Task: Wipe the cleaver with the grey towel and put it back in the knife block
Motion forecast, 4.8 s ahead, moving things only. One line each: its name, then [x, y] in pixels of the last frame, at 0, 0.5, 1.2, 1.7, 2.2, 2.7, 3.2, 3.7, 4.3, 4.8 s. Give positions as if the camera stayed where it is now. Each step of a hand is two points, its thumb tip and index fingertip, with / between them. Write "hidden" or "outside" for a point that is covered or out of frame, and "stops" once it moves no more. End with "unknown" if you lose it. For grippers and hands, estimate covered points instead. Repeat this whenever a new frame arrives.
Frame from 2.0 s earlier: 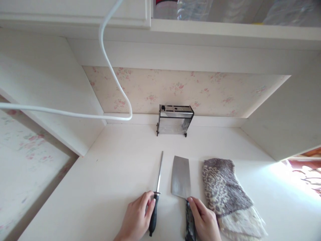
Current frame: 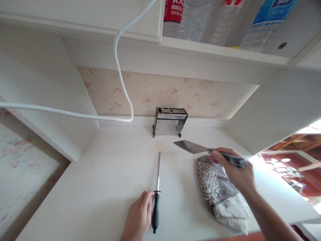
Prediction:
steel cleaver with dark handle: [202, 149] [200, 101] [188, 95] [181, 107] [187, 104] [187, 104] [187, 107] stops
black-handled sharpening steel: [157, 191] [157, 191] [157, 191] [157, 191] [157, 191] [157, 192] [159, 190] [169, 126] [165, 85] [173, 85]
left hand: [150, 200]/[155, 196] [151, 199]/[155, 195] [150, 197]/[154, 194] [150, 197]/[153, 194] [149, 196]/[153, 194] [151, 204]/[160, 198] [162, 202]/[160, 204] [176, 129]/[174, 126] [169, 80]/[164, 79] [177, 81]/[175, 79]
right hand: [213, 152]/[215, 151] [211, 84]/[213, 90] [190, 78]/[196, 84] [179, 95]/[184, 101] [178, 106]/[183, 111] [180, 108]/[183, 111] [187, 121]/[188, 118] [193, 168]/[189, 169] stops

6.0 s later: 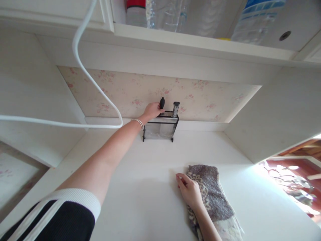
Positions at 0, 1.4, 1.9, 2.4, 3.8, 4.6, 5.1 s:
steel cleaver with dark handle: [176, 110] [183, 111] [216, 119] [223, 124] stops
black-handled sharpening steel: [161, 107] [168, 111] [198, 118] [205, 123] stops
metal knife block: [160, 127] [167, 129] [195, 135] [198, 139] [193, 140] stops
right hand: [179, 177]/[175, 177] [191, 112]/[183, 117] [225, 121]/[216, 125] [228, 133]/[224, 133] [148, 196]/[142, 201] [147, 194]/[140, 196] [147, 196]/[139, 200]

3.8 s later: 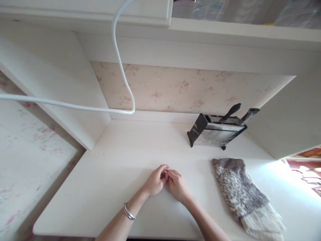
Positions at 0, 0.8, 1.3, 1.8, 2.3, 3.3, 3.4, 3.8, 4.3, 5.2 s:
left hand: [165, 181]/[171, 170] [168, 180]/[172, 172] [164, 182]/[170, 177] stops

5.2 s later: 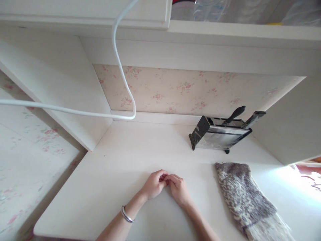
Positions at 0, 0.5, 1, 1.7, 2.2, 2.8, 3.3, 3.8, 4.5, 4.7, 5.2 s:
steel cleaver with dark handle: [254, 119] [254, 119] [254, 119] [239, 113] [197, 104] [188, 107] stops
black-handled sharpening steel: [233, 117] [233, 117] [233, 117] [217, 111] [180, 103] [174, 105] [175, 102] [176, 87] [161, 94] [142, 119] [104, 168]
metal knife block: [218, 135] [218, 135] [222, 134] [207, 128] [176, 121] [170, 124] stops
left hand: [166, 184]/[171, 180] [172, 172]/[174, 171] [206, 127]/[204, 124] [195, 121]/[190, 115] [165, 112]/[163, 107] [159, 112]/[158, 110] [179, 104]/[175, 104] [181, 75]/[176, 77] [157, 99]/[154, 92] [137, 130]/[136, 125] [103, 184]/[104, 179]
right hand: [170, 181]/[163, 182] [199, 168]/[196, 167] [257, 136]/[251, 135] [235, 125]/[227, 126] [197, 115]/[192, 117] [191, 118]/[186, 119] [169, 156]/[166, 159] [167, 161]/[163, 166] [171, 156]/[168, 157] [184, 137]/[184, 134] [183, 112]/[187, 106]

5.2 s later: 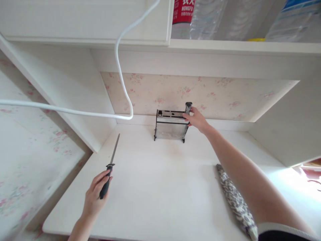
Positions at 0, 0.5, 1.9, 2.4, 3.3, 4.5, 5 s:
steel cleaver with dark handle: [188, 109] [187, 106] [127, 173] stops
black-handled sharpening steel: [110, 166] [104, 178] [105, 182] stops
metal knife block: [171, 126] [171, 126] [171, 126] [171, 126] [171, 126] [166, 121] [144, 123]
left hand: [108, 182]/[110, 177] [104, 194]/[102, 189] [94, 196]/[104, 193] [93, 196]/[102, 195] [95, 194]/[101, 193] unknown
right hand: [183, 114]/[187, 109] [188, 100]/[189, 98] [124, 198]/[116, 198] [120, 203]/[114, 205] [132, 203]/[123, 191] [182, 116]/[178, 116] [156, 116]/[153, 116]

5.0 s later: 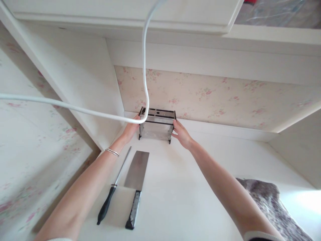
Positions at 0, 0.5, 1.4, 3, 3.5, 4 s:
grey patterned towel: [271, 208] [271, 208] [269, 214] [162, 192] stops
left hand: [141, 118]/[142, 114] [142, 115]/[144, 111] [105, 159]/[107, 159] [100, 165]/[94, 177] stops
right hand: [174, 120]/[169, 119] [173, 117]/[170, 116] [248, 206]/[254, 205] [211, 176]/[207, 178] [205, 180]/[201, 181] [205, 180]/[201, 180]

